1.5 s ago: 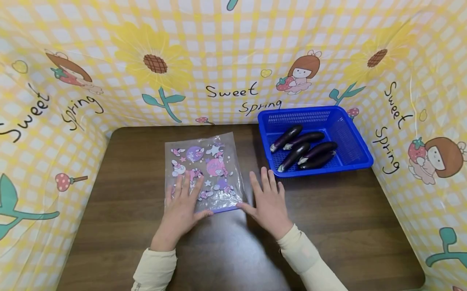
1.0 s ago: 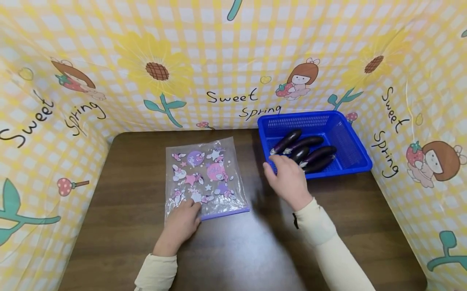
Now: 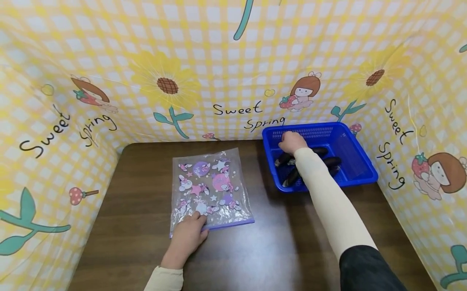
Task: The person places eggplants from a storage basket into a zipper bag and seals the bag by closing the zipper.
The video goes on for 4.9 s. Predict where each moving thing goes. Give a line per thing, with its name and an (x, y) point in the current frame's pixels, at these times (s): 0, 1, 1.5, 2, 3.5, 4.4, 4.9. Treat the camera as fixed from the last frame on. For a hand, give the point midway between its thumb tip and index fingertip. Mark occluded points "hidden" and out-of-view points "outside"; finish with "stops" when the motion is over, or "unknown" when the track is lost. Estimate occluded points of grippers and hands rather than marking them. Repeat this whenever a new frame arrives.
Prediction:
dark purple eggplant: (287, 155) (288, 153) (286, 154) (290, 150) (292, 148) (289, 159) (276, 183)
left hand: (199, 225) (199, 226) (199, 226) (199, 226) (195, 225) (196, 222) (194, 216)
right hand: (274, 145) (273, 153) (275, 153) (281, 144) (284, 140) (281, 162) (265, 184)

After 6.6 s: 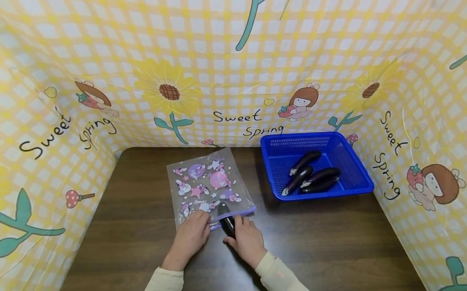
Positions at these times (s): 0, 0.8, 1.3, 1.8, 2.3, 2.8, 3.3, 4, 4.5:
dark purple eggplant: (228, 221) (234, 224) (237, 208) (235, 199) (232, 197) (233, 192) (231, 186) (235, 185) (238, 186)
right hand: (223, 228) (241, 242) (238, 230) (237, 220) (237, 224) (238, 217) (240, 212) (242, 208) (249, 202)

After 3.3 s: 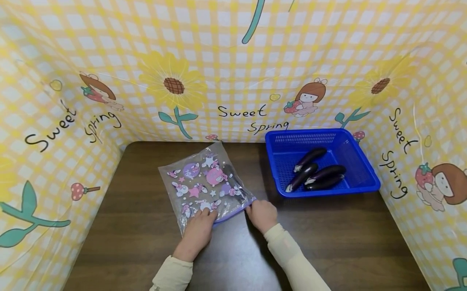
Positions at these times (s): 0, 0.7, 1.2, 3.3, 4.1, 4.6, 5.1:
clear zipper bag with cartoon print: (206, 185) (209, 183) (215, 183) stops
dark purple eggplant: (311, 158) (311, 158) (311, 158) (305, 159) (314, 150) (321, 145) (307, 148)
right hand: (243, 208) (246, 204) (253, 199) (293, 154) (299, 146) (307, 141) (296, 152)

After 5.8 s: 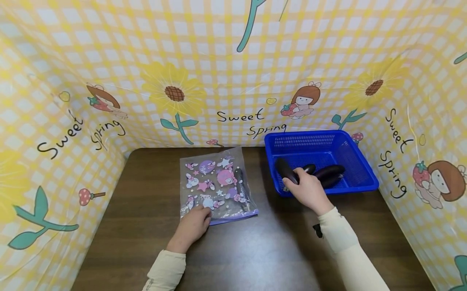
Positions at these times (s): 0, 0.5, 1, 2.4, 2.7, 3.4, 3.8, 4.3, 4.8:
dark purple eggplant: (287, 171) (279, 183) (252, 214) (240, 215) (242, 215) (245, 220) (241, 215) (238, 205) (239, 208)
left hand: (202, 217) (202, 216) (204, 216) (206, 214) (207, 214) (213, 216) stops
right hand: (279, 176) (270, 188) (248, 221) (237, 222) (240, 222) (249, 231) (243, 226) (238, 220) (243, 226)

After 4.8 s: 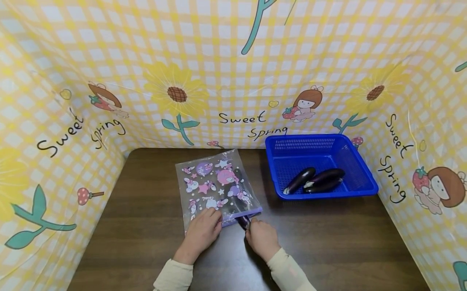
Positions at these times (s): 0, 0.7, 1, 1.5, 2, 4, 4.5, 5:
dark purple eggplant: (239, 210) (235, 203) (235, 202) (235, 199) stops
dark purple eggplant: (300, 179) (300, 179) (300, 179) (300, 179) (300, 179) hidden hidden (286, 175)
right hand: (243, 228) (238, 221) (237, 223) (236, 220) (237, 216) unknown

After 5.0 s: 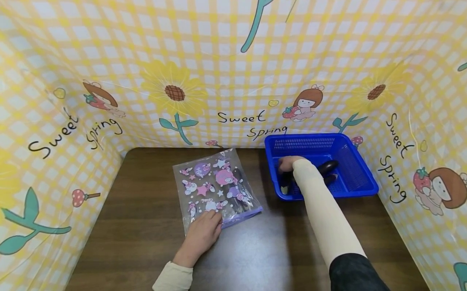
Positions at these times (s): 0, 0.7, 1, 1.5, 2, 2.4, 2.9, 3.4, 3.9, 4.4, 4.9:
dark purple eggplant: (286, 175) (281, 167) (284, 165) (285, 162) (284, 157) (285, 155) (283, 160) (274, 178) (268, 192) (254, 217) (240, 233)
right hand: (270, 169) (269, 163) (275, 162) (278, 166) (276, 162) (278, 160) (277, 162) (268, 178) (262, 193) (250, 219) (237, 234)

